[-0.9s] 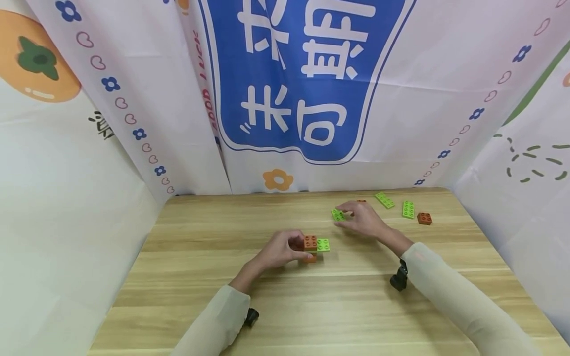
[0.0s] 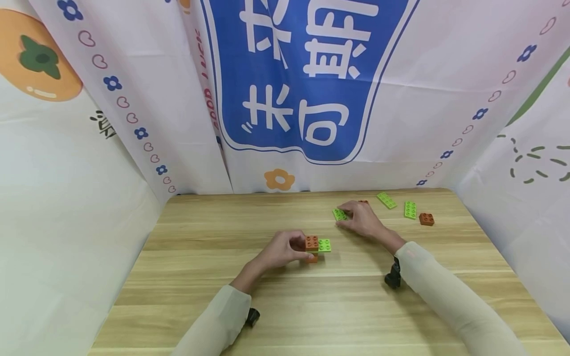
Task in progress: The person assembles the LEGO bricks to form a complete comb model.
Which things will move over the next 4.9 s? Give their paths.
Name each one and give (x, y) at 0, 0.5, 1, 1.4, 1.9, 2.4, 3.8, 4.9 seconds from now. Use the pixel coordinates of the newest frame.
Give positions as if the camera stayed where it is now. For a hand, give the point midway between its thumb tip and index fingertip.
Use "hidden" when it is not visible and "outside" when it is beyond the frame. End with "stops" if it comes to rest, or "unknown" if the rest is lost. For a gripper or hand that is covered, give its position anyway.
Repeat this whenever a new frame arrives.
lime green LEGO plate: (341, 216) (341, 216) (341, 220) (343, 221) (340, 223) (336, 224) (322, 237) (319, 239)
right hand: (329, 215) (329, 216) (331, 219) (331, 221) (328, 223) (322, 224) (309, 239) (304, 240)

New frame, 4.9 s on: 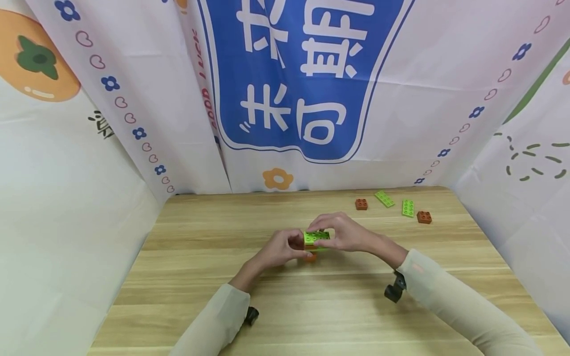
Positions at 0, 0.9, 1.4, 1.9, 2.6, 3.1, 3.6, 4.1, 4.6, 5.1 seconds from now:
right hand: (302, 239) (302, 239) (301, 239) (301, 240) (303, 232) (314, 226) (325, 219) (338, 213) (347, 205) (353, 204)

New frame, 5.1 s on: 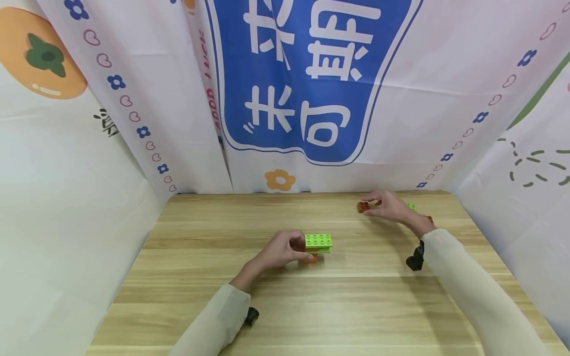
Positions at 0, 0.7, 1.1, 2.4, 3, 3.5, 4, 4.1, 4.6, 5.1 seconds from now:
brown square LEGO brick: (363, 207) (363, 207) (363, 208) (355, 212) (347, 213) (340, 216) (332, 219) (330, 220) (323, 227) (317, 232)
right hand: (355, 206) (354, 206) (355, 207) (346, 211) (338, 213) (330, 216) (323, 220) (321, 221) (313, 228) (307, 233)

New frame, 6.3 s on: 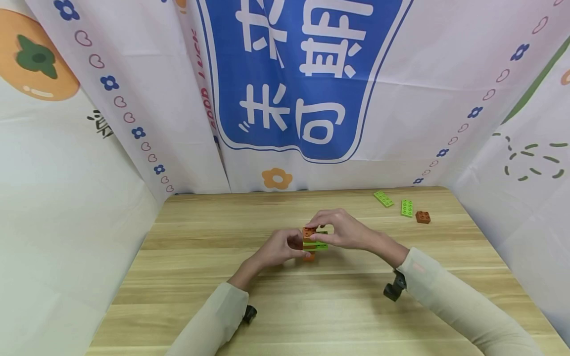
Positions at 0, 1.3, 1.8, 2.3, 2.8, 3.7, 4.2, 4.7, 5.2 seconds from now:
right hand: (299, 235) (298, 235) (299, 235) (299, 235) (309, 227) (335, 218) (348, 216) (359, 210) (369, 202)

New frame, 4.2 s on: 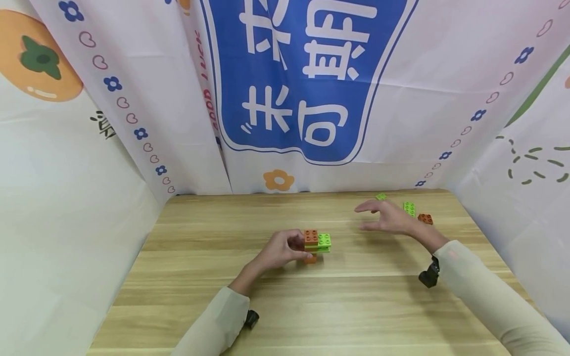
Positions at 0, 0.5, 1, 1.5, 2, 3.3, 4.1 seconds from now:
lime green LEGO plate: (382, 198) (384, 200) (386, 202) (386, 201) (385, 203) (375, 211) (370, 210)
right hand: (350, 218) (361, 212) (371, 205) (373, 203) (374, 205) (366, 211) (361, 211)

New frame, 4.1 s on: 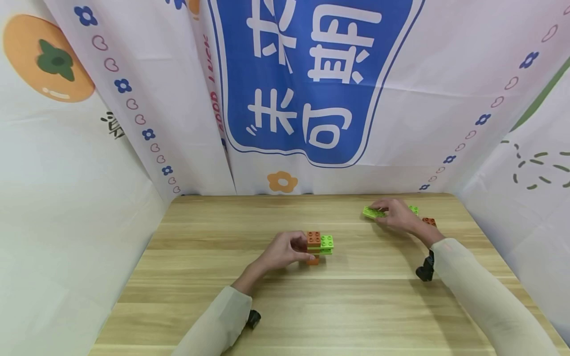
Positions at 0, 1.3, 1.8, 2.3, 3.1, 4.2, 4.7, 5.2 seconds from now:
lime green LEGO plate: (373, 213) (351, 215) (341, 219) (332, 225) (321, 233) stops
right hand: (364, 213) (341, 218) (332, 222) (323, 227) (312, 235) stops

